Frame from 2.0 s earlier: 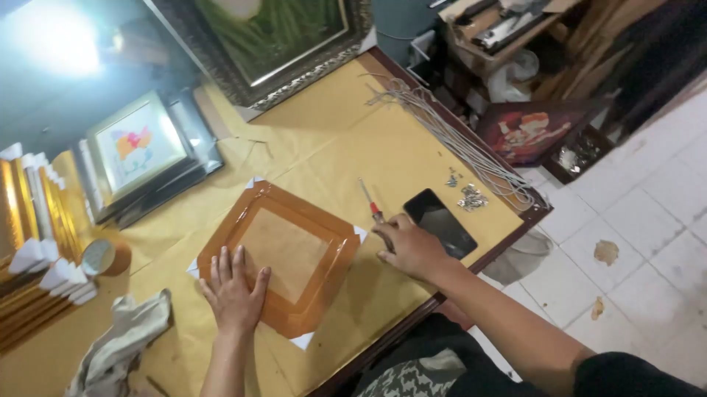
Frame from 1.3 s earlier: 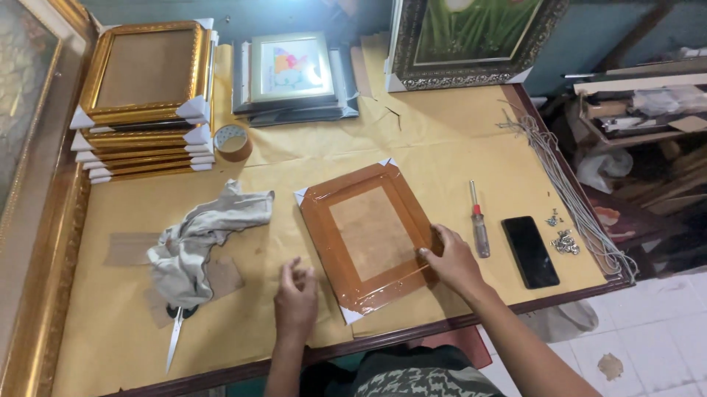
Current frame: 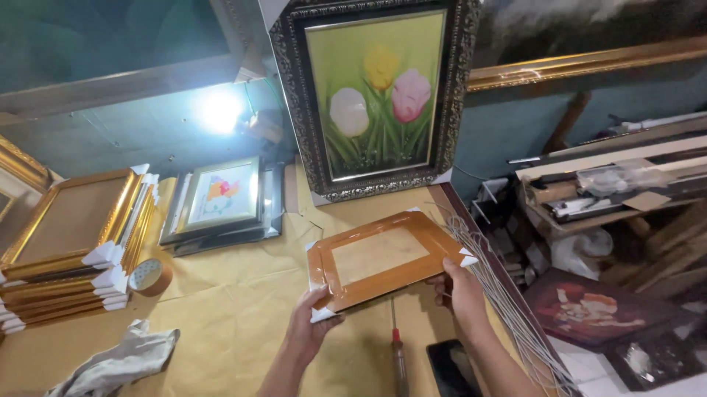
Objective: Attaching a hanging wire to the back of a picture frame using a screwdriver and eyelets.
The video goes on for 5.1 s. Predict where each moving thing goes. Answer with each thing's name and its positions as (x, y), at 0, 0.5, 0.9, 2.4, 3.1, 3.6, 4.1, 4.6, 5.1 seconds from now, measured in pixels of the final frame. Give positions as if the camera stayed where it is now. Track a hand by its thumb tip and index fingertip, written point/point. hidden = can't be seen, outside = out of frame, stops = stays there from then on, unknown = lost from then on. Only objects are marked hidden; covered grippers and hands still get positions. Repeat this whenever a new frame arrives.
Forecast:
gold picture frame with taped back: (382, 256) (385, 203) (375, 175) (383, 155) stops
gold picture frame with taped back and metal hangers: (70, 221) (70, 221) (70, 221) (70, 221) (70, 221) (70, 221) (70, 221) (72, 225) outside
left hand: (326, 290)/(329, 287) (324, 205)/(331, 216) (308, 187)/(332, 197) (276, 354)/(258, 331) outside outside/(42, 390) outside/(2, 276) (73, 279)/(56, 263) outside
right hand: (447, 259)/(434, 277) (433, 195)/(423, 211) (423, 168)/(419, 169) (301, 358)/(306, 329) (290, 362)/(292, 335) (188, 360)/(204, 338) (99, 260)/(111, 259) (106, 250)/(121, 251) outside/(4, 273)

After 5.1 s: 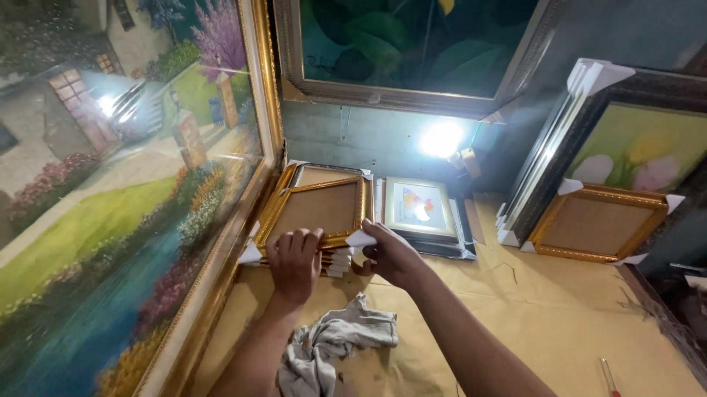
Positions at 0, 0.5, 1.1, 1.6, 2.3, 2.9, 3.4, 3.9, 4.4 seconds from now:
gold picture frame with taped back and metal hangers: (316, 211) (418, 254) (484, 375) (506, 379) stops
screwdriver with red collar: (610, 382) (610, 382) (610, 382) (610, 382) outside (627, 392) (619, 394) (617, 393) (607, 382)
left hand: (316, 243)/(318, 235) (354, 254)/(344, 248) (430, 346)/(408, 337) (456, 362)/(432, 340) outside/(497, 367) outside/(571, 392) stops
right hand: (358, 222)/(367, 233) (526, 300)/(528, 293) outside/(548, 393) outside/(573, 385) outside outside (694, 396)/(666, 396) (690, 394)/(665, 394) (654, 370)/(661, 386)

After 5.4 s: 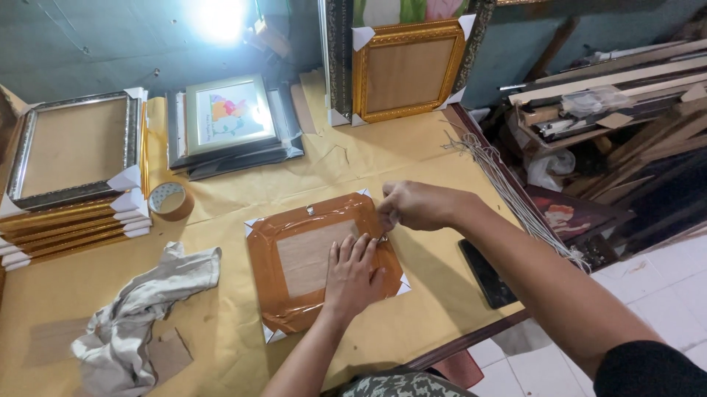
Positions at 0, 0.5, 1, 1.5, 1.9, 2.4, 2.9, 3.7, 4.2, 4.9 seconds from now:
right hand: (395, 220)/(385, 223) (386, 210)/(398, 206) (411, 212)/(382, 227) (392, 200)/(393, 194) (408, 214)/(388, 223) (387, 198)/(404, 201) (412, 214)/(388, 226) (404, 213)/(397, 213) (394, 194)/(423, 205) (396, 227)/(369, 182)

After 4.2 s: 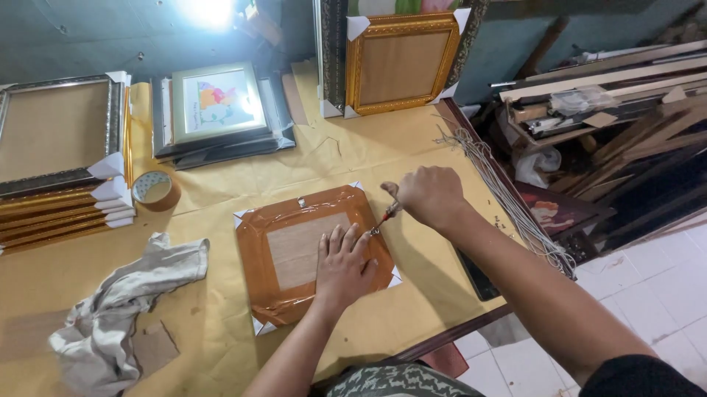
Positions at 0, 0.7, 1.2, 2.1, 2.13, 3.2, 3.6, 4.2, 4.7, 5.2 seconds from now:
screwdriver with red collar: (391, 211) (387, 206) (388, 205) (387, 209) (386, 210) (385, 212) (381, 218) (379, 219) (384, 213) (383, 215)
right hand: (387, 186)/(416, 197) (389, 218)/(362, 173) (394, 207)/(387, 183) (401, 208)/(380, 188) (402, 208)/(377, 194) (405, 204)/(366, 204) (384, 203)/(386, 186) (364, 202)/(394, 188) (402, 208)/(378, 212) (383, 199)/(380, 172)

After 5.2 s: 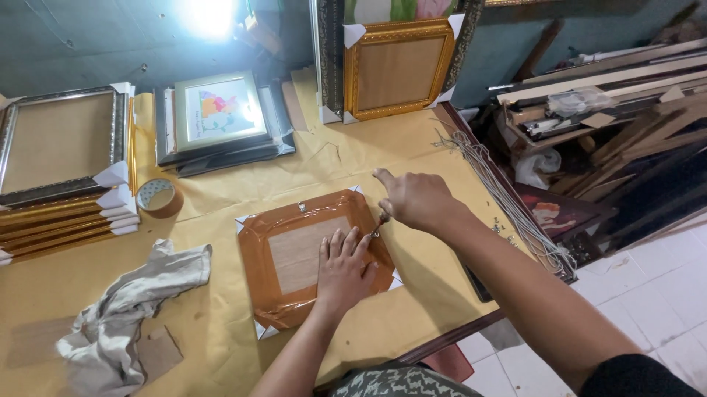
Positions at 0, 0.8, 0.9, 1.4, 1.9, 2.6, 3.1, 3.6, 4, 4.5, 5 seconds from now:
right hand: (383, 202)/(380, 176) (382, 200)/(385, 180) (388, 210)/(380, 183) (369, 210)/(384, 170) (400, 203)/(374, 199) (392, 213)/(376, 189) (359, 210)/(379, 159) (395, 205)/(375, 202) (376, 195)/(397, 193) (398, 202)/(370, 203) (382, 192)/(387, 183)

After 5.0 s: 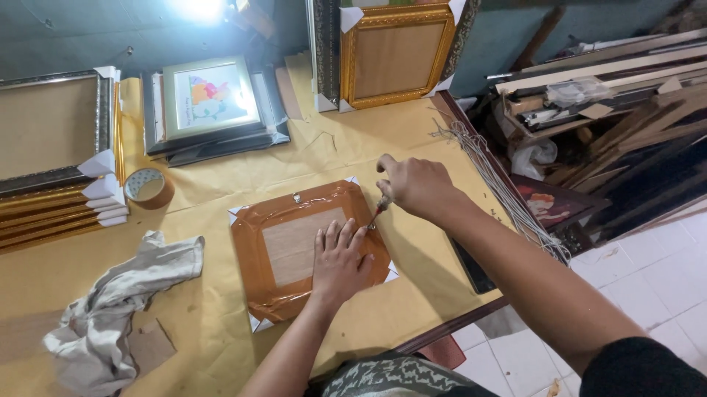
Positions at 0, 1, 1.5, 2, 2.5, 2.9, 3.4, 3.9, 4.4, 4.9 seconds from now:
right hand: (381, 182)/(386, 173) (393, 203)/(375, 187) (383, 179)/(398, 178) (402, 200)/(361, 177) (388, 203)/(380, 177) (374, 209)/(370, 157) (395, 199)/(373, 189) (385, 180)/(395, 177) (408, 193)/(370, 178) (393, 200)/(380, 180)

